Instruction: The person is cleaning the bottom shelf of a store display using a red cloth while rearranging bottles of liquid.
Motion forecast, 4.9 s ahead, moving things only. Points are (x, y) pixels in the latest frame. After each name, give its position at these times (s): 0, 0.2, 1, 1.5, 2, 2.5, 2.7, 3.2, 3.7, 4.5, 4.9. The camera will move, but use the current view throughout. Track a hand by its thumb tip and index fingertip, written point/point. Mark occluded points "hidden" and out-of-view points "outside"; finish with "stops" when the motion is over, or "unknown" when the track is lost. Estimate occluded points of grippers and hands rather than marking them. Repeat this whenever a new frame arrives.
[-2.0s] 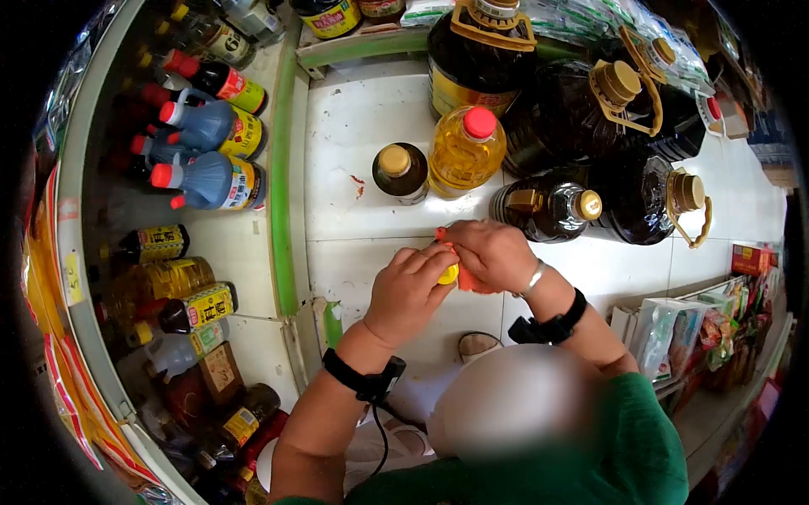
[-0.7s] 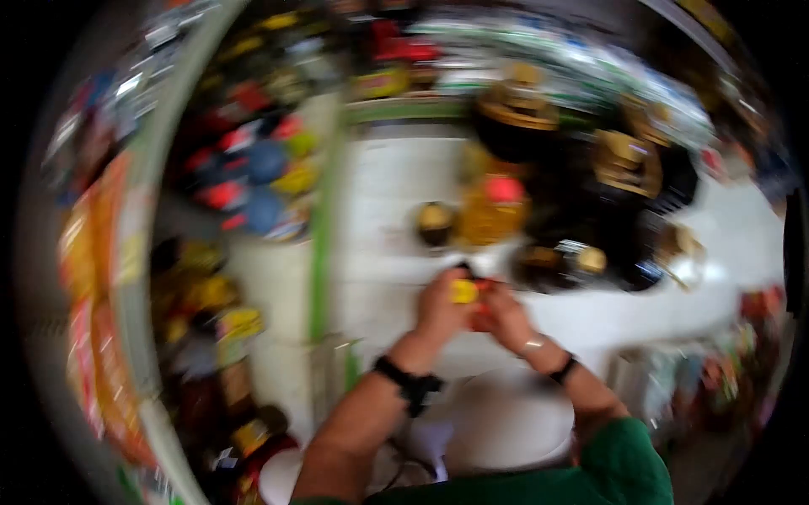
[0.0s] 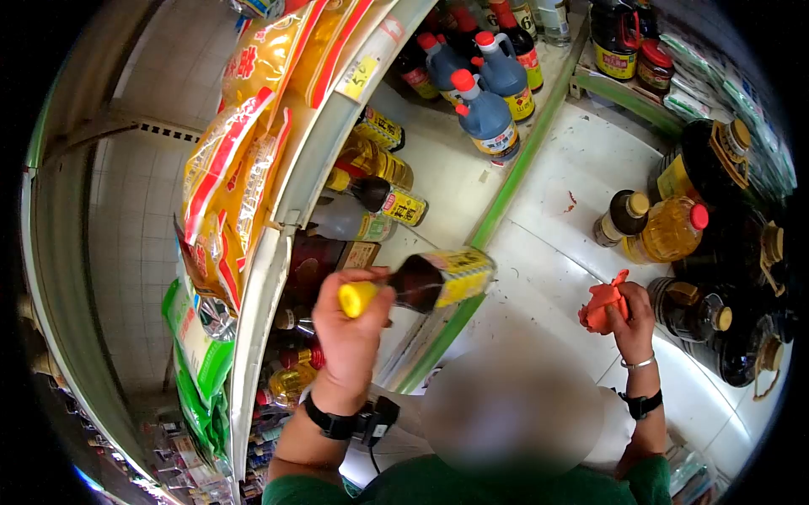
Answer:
red cloth: (603, 304) (591, 300) (579, 294) (574, 289) (570, 292) (576, 295) (578, 295) (585, 295) (581, 293) (595, 309) (611, 316)
dark bottle with yellow cap and yellow label: (430, 280) (376, 275) (373, 262) (358, 264) (351, 277) (354, 275) (367, 281) stops
dark bottle with yellow cap and yellow label: (386, 199) (386, 199) (386, 199) (386, 199) (386, 199) (386, 199) (386, 199) (386, 205) (374, 253) (388, 255) (388, 255)
left hand: (392, 288)/(376, 275) (344, 269)/(333, 264) (341, 247)/(332, 243) (324, 255)/(316, 250) (313, 276)/(305, 264) (327, 268)/(310, 242) (345, 232)/(324, 210) (356, 189)/(329, 173) (344, 240)/(326, 230) (364, 261)/(346, 219) (611, 241)/(605, 185)
right hand: (614, 306)/(619, 287) (602, 302)/(606, 281) (587, 296)/(590, 275) (581, 293)/(583, 271) (579, 293)/(581, 272) (585, 298)/(587, 275) (587, 300)/(590, 277) (592, 300)/(596, 279) (587, 298)/(593, 276) (605, 307)/(603, 289) (622, 306)/(623, 290)

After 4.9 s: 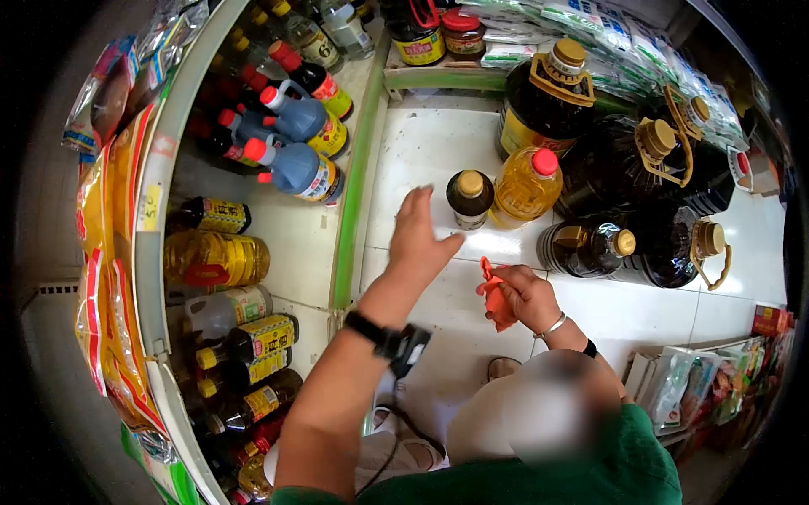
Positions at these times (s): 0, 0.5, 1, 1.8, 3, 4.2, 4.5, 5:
red cloth: (496, 298) (506, 219) (482, 252) (479, 299) (477, 301) (457, 291) (451, 301) (461, 302)
brown bottle with gold cap: (469, 198) (473, 219) (454, 244) (236, 290) (242, 278) stops
blue-gray jug with red cap: (300, 170) (300, 170) (300, 170) (300, 170) (300, 170) (275, 271) (268, 269) (254, 240)
left hand: (456, 232)/(426, 183) (480, 211)/(475, 194) (467, 252)/(454, 220) (213, 292)/(195, 279) (211, 286)/(183, 290) (255, 272)/(244, 261) (251, 268)/(241, 259) (237, 226)/(228, 225)
right hand: (504, 284)/(497, 268) (508, 253)/(510, 226) (482, 222)/(485, 215) (477, 284)/(475, 273) (473, 295)/(470, 284) (456, 278)/(454, 269) (452, 288)/(449, 278) (462, 291)/(459, 280)

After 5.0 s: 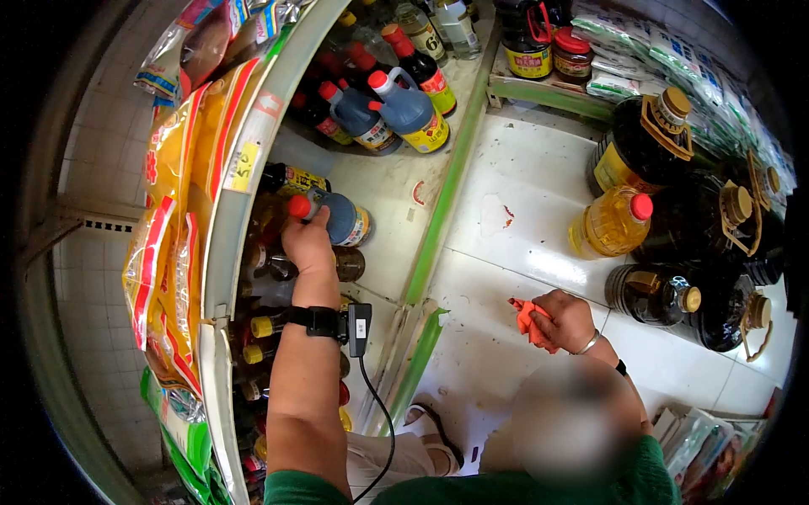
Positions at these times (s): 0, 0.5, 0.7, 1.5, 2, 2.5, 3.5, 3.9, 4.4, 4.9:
red cloth: (532, 323) (535, 321) (540, 322) (550, 330) (565, 316) (563, 287) (512, 260) (487, 204) (447, 136) (415, 205)
blue-gray jug with red cap: (336, 218) (337, 222) (337, 222) (536, 213) (567, 200) stops
left hand: (324, 202)/(313, 198) (314, 207)/(297, 199) (313, 202)/(297, 199) (538, 199)/(520, 183) (577, 195)/(562, 174) (557, 277)/(559, 259) (515, 218)/(506, 222) (479, 169)/(483, 173) (402, 136)/(424, 124) (361, 171)/(383, 169)
right hand: (536, 313)/(535, 301) (539, 315)/(540, 304) (545, 316)/(546, 306) (559, 325)/(559, 315) (575, 301)/(573, 292) (586, 277)/(570, 269) (632, 206)/(630, 195) (616, 196)/(611, 186) stops

